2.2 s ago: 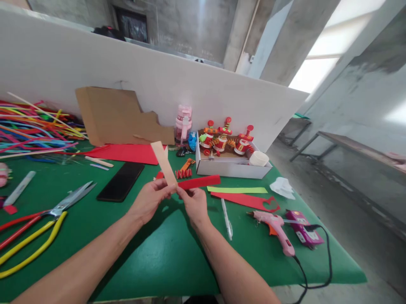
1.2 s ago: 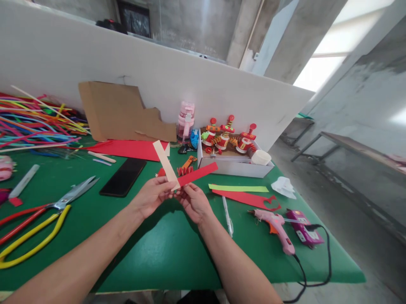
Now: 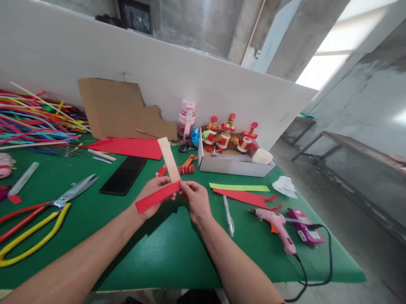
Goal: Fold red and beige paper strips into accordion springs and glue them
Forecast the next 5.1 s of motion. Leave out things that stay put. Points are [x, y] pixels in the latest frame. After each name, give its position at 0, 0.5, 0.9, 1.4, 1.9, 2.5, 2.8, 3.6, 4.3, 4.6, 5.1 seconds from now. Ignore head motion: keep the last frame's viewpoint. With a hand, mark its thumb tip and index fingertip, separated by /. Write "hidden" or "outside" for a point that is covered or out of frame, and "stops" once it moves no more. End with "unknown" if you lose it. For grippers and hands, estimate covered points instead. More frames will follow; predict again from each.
red and beige interfolded paper strips: [176, 183] [184, 177] [184, 178] [184, 178] [182, 178] [180, 179] [180, 179] [181, 179] [182, 178] [182, 179] [177, 184]
left hand: [179, 185]/[179, 184] [187, 185]/[182, 186] [186, 184]/[180, 186] [184, 184]/[181, 184] [183, 182]/[180, 182] [183, 182]/[179, 182] [180, 181]/[177, 182] [181, 181]/[178, 183] [183, 183]/[181, 183] [185, 184]/[182, 183] [167, 173]/[167, 171]
right hand: [179, 181]/[179, 184] [188, 176]/[186, 179] [183, 179]/[182, 181] [183, 179]/[182, 181] [182, 180]/[182, 182] [183, 178]/[181, 182] [181, 179]/[181, 183] [177, 182]/[181, 188] [180, 181]/[182, 182] [181, 182]/[181, 182] [175, 183]/[176, 185]

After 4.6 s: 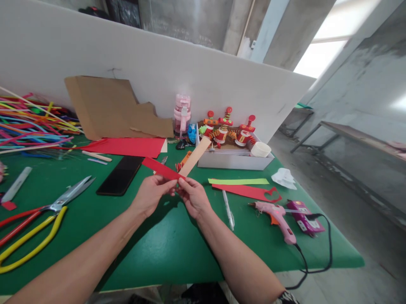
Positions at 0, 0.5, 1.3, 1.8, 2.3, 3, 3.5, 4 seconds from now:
red and beige interfolded paper strips: [180, 176] [174, 181] [167, 183] [171, 188] [175, 187] [188, 172] [173, 181] [170, 188]
left hand: [182, 180]/[180, 181] [163, 170]/[163, 169] [169, 182]/[165, 186] [173, 183]/[176, 185] [173, 183]/[179, 183] [171, 180]/[171, 186] [178, 185]/[178, 185] [178, 190]/[173, 194]
right hand: [178, 179]/[179, 179] [173, 181]/[174, 182] [168, 185]/[167, 187] [174, 183]/[170, 185] [179, 180]/[176, 184] [192, 170]/[190, 172] [177, 179]/[176, 182] [171, 185]/[175, 189]

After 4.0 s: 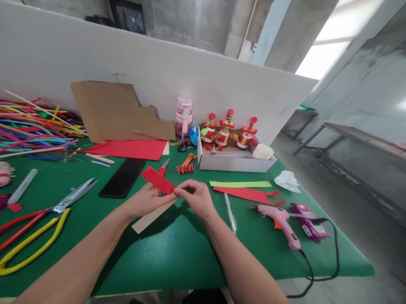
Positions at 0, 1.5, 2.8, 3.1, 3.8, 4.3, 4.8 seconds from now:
red and beige interfolded paper strips: [171, 191] [179, 178] [176, 179] [177, 179] [178, 180] [180, 181] [180, 183]
left hand: [179, 193]/[174, 197] [175, 181]/[172, 193] unknown
right hand: [172, 188]/[176, 192] [182, 179]/[184, 183] [175, 182]/[176, 187] [174, 183]/[176, 188] [174, 182]/[179, 190] [177, 182]/[179, 185] [182, 178]/[181, 181]

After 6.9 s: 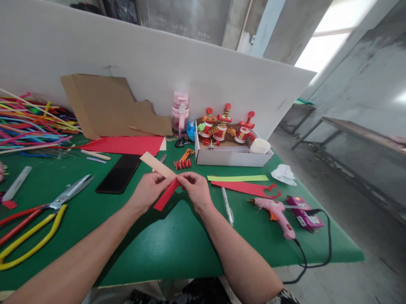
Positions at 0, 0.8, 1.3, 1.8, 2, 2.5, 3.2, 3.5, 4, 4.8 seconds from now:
left hand: [179, 178]/[177, 180] [176, 176]/[173, 178] [176, 176]/[174, 177] [171, 180]/[171, 182] [170, 183]/[169, 190] [168, 181]/[163, 190] [173, 185]/[171, 187] [175, 182]/[174, 181] [172, 177]/[172, 176] [171, 182]/[170, 183]
right hand: [176, 176]/[177, 178] [174, 177]/[178, 177] [177, 176]/[179, 177] [171, 180]/[173, 183] [170, 184]/[172, 184] [178, 177]/[180, 181] [170, 183]/[171, 185] [169, 180]/[175, 182] [166, 179]/[170, 185] [168, 184]/[171, 185]

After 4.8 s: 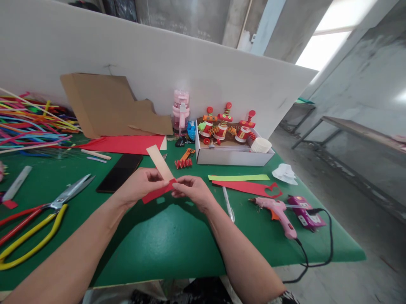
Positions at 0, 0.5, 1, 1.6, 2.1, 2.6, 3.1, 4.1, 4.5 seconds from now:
red and beige interfolded paper strips: [169, 182] [170, 181] [171, 183] [178, 185] [185, 168] [177, 174] [170, 178] [169, 179] [177, 178]
left hand: [172, 181]/[171, 183] [173, 180]/[173, 180] [172, 180]/[177, 182] [173, 181]/[180, 178] [167, 171]/[167, 178] [174, 181]/[171, 191] [174, 180]/[172, 182] [174, 183]/[170, 189] [171, 181]/[167, 189]
right hand: [169, 184]/[172, 185] [171, 181]/[170, 185] [175, 178]/[173, 183] [180, 172]/[180, 181] [188, 167]/[188, 168] [177, 175]/[179, 177] [168, 185]/[172, 182] [169, 185]/[173, 185] [178, 178]/[180, 179]

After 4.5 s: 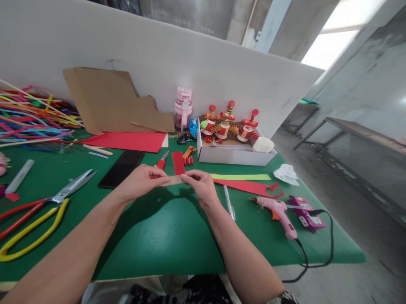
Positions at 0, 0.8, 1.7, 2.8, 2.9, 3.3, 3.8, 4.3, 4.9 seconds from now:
red and beige interfolded paper strips: [179, 176] [173, 176] [182, 169] [176, 171] [176, 171] [177, 172] [186, 167] [171, 175] [171, 175]
left hand: [173, 178]/[168, 186] [174, 177]/[173, 181] [182, 178]/[182, 172] [178, 172]/[176, 172] [178, 172]/[174, 172] [179, 173]/[178, 172] [153, 154]/[149, 154] [173, 176]/[168, 176] [172, 174]/[167, 177]
right hand: [180, 175]/[182, 176] [177, 177]/[175, 178] [185, 167]/[188, 169] [185, 169]/[183, 171] [179, 173]/[180, 174] [177, 175]/[180, 175] [188, 168]/[191, 169] [173, 177]/[175, 180] [172, 176]/[176, 180]

